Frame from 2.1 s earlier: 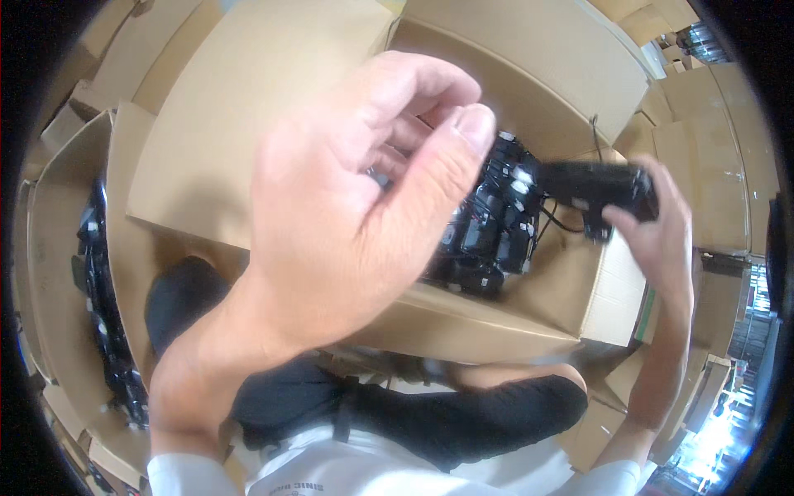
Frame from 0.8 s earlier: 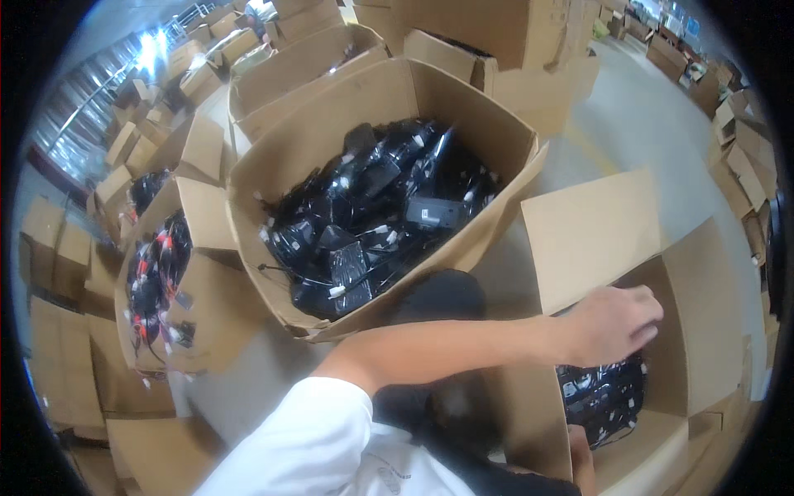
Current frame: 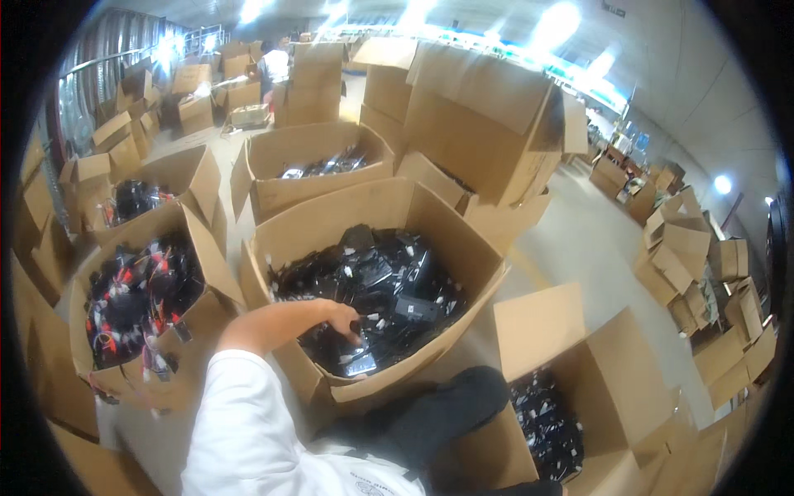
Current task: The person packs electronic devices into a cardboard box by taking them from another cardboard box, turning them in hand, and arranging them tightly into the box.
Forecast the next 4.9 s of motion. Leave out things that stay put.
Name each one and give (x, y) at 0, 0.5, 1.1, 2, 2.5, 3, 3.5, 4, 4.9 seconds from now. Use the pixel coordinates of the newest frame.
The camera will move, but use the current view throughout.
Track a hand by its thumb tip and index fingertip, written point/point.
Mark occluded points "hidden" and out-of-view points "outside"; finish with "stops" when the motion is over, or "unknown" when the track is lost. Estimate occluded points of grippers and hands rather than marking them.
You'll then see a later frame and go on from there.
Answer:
black display unit with cable: (357, 353) (363, 333) (355, 334) (383, 163) (601, 336) (592, 385) (583, 388) (575, 400) (619, 385)
left hand: (358, 346)/(354, 329) (355, 342)/(351, 325) (353, 337)/(346, 332) (349, 161)/(364, 150) (593, 315)/(598, 314) (579, 354)/(579, 368) (587, 373)/(582, 374) (571, 367)/(572, 380) (584, 420)/(591, 412)

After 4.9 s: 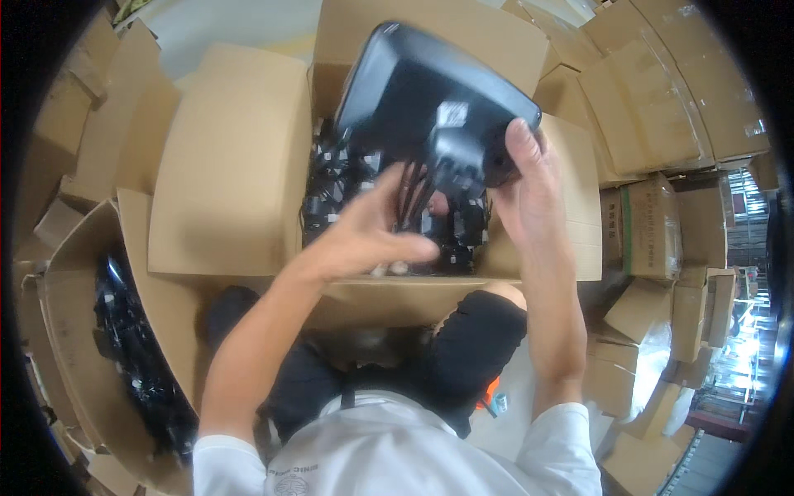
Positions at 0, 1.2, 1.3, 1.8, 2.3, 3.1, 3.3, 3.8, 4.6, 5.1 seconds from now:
black display unit with cable: (437, 109) (448, 253) (441, 251) (467, 214) (469, 208) hidden hidden hidden hidden hidden
black display unit with cable: hidden hidden hidden hidden (167, 319) (128, 344) (153, 356) (265, 346) (163, 341) (375, 315)
black display unit with cable: hidden hidden hidden hidden hidden hidden hidden (142, 340) (118, 216) (346, 254)
left hand: (436, 234)/(435, 183) (396, 262)/(396, 247) (392, 260)/(390, 250) (172, 295)/(169, 272) (170, 334)/(161, 330) (158, 363)/(135, 323) (171, 352)/(156, 313) (166, 346)/(163, 346) (108, 373)/(106, 298) (286, 330)/(254, 267)
right hand: (511, 126)/(489, 107) (469, 257)/(474, 243) (464, 259)/(467, 241) (478, 252)/(478, 232) (478, 238)/(482, 223) (246, 283)/(229, 194) (189, 350)/(166, 290) (305, 317)/(302, 251) (298, 181)/(277, 123) (448, 268)/(450, 205)

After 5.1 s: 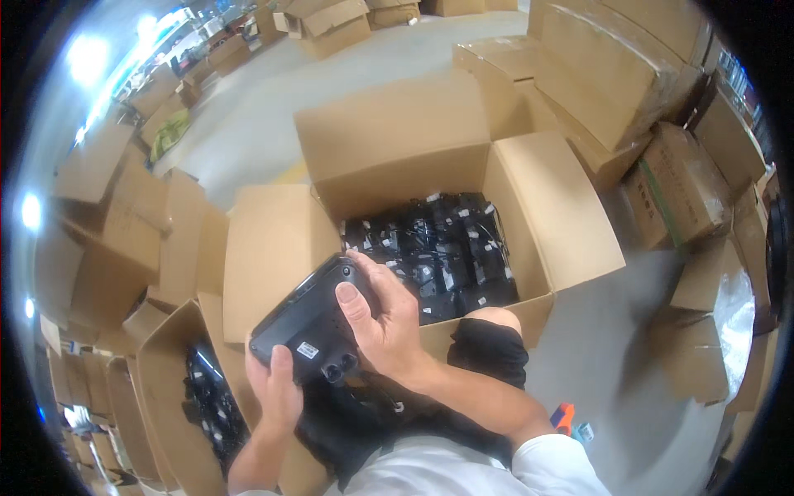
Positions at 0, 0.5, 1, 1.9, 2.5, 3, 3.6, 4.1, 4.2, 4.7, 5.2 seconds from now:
black display unit with cable: (316, 327) (333, 302) (355, 228) (362, 234) (341, 242) stops
black display unit with cable: (301, 298) (335, 273) (356, 211) hidden hidden hidden hidden hidden hidden hidden hidden
pair of black display units with cables: hidden hidden hidden hidden (224, 379) (245, 374) (160, 360) (222, 387) (237, 395) (228, 316) (251, 318)
left hand: (279, 345)/(271, 320) (285, 287)/(301, 267) (337, 295)/(337, 283) (369, 300)/(361, 291) (218, 378)/(225, 385) (244, 365)/(246, 371) (133, 362)/(144, 359) (153, 307)/(171, 305) (167, 304)/(185, 306) (278, 392)/(237, 369) (208, 312)/(185, 296)
right hand: (341, 289)/(357, 254) (356, 325)/(366, 293) (367, 220)/(372, 228) (369, 231)/(380, 228) (429, 263)/(431, 256) (429, 280)/(432, 266) (366, 279)/(364, 267) (199, 353)/(195, 342) (209, 355)/(206, 349) (235, 235)/(232, 259) (293, 269)/(318, 295)

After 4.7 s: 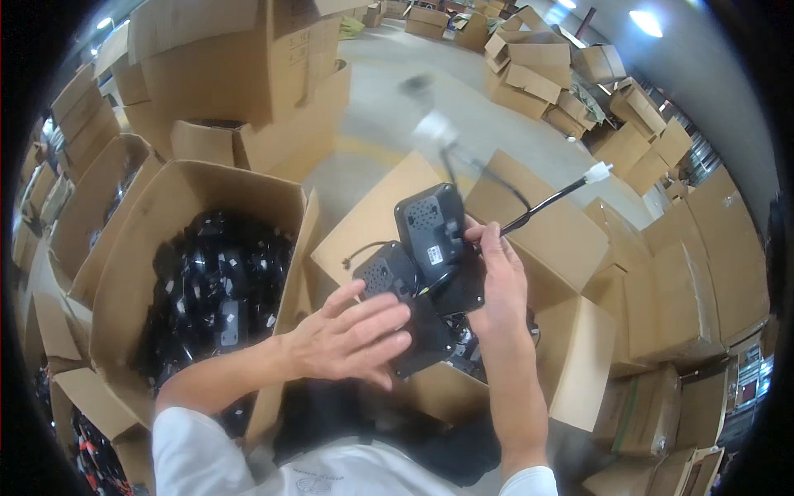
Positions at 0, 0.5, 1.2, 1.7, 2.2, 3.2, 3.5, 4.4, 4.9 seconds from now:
pair of black display units with cables: (422, 273) (419, 287) (421, 296) (415, 288) (524, 223) (467, 275) (468, 270) hidden hidden
black display unit with cable: hidden hidden hidden hidden hidden hidden (232, 264) (263, 271) (374, 251)
left hand: (391, 366)/(402, 328) (403, 249)/(396, 211) (414, 290)/(429, 277) (412, 315)/(416, 277) (459, 287)/(485, 275) (423, 238)/(439, 248) (446, 254)/(452, 260) (235, 254)/(235, 263) (225, 319)/(220, 316)
right hand: (491, 226)/(467, 236) (477, 281)/(469, 313) (480, 267)/(451, 265) (490, 293)/(508, 272) (558, 251)/(542, 232) (468, 281)/(466, 285) (472, 279)/(463, 288) (382, 296)/(377, 245) (368, 268)/(368, 258)

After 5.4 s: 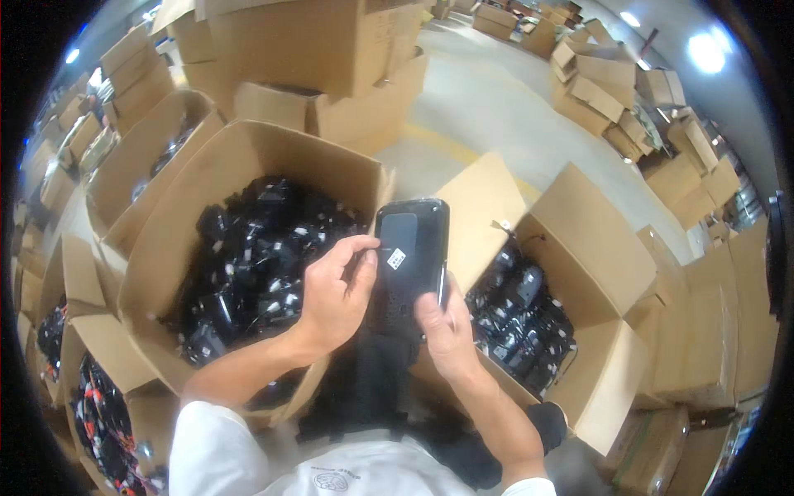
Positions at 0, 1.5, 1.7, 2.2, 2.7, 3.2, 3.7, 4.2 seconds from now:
black display unit with cable: (428, 254) (544, 296) (538, 290) (529, 298) hidden hidden hidden hidden
black display unit with cable: (407, 267) (543, 304) (537, 298) (530, 306) hidden hidden hidden hidden
bunch of black display units with cables: hidden hidden hidden hidden hidden (265, 202) (279, 185) (305, 225)
left hand: (369, 260)/(370, 247) (535, 299)/(543, 266) (504, 294)/(525, 276) (501, 319)/(516, 293) (254, 225)/(250, 209) (257, 204)/(264, 188) (263, 203)/(260, 177) (266, 220)/(271, 197)
right hand: (421, 288)/(425, 264) (543, 305)/(538, 308) (539, 302)/(544, 307) (541, 302)/(546, 308) (558, 349)/(554, 353) (547, 366)/(549, 365) (543, 349)/(545, 346) (326, 248)/(330, 232)

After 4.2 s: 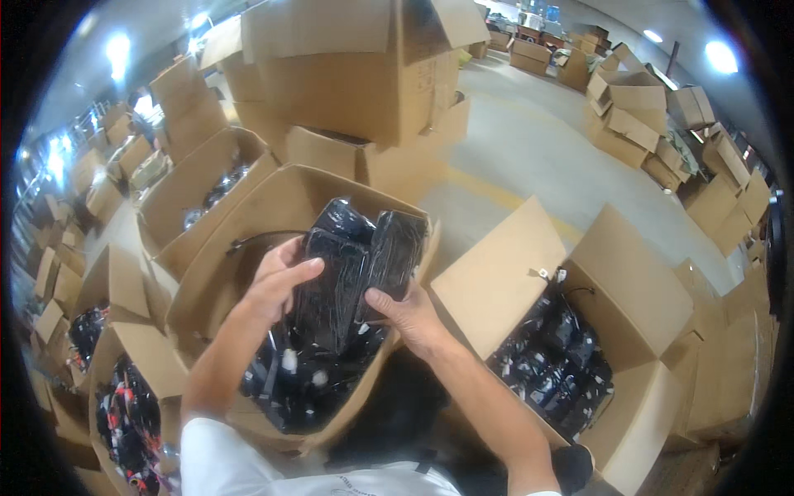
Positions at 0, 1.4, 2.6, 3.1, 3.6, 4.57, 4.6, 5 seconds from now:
bunch of black display units with cables: (354, 270) (389, 334) (464, 363) (492, 371) (501, 378) (600, 366) (598, 365) (581, 363)
left hand: (319, 263)/(324, 242) (367, 369)/(366, 323) (460, 404)/(467, 336) (499, 381)/(499, 334) (520, 356)/(519, 331) (586, 319)/(595, 319) (584, 318)/(593, 318) (539, 283)/(556, 271)
right hand: (373, 292)/(377, 277) (423, 337)/(397, 335) (549, 370)/(533, 355) (562, 374)/(542, 368) (543, 407)/(542, 389) (610, 368)/(600, 368) (608, 367)/(598, 367) (592, 367)/(590, 375)

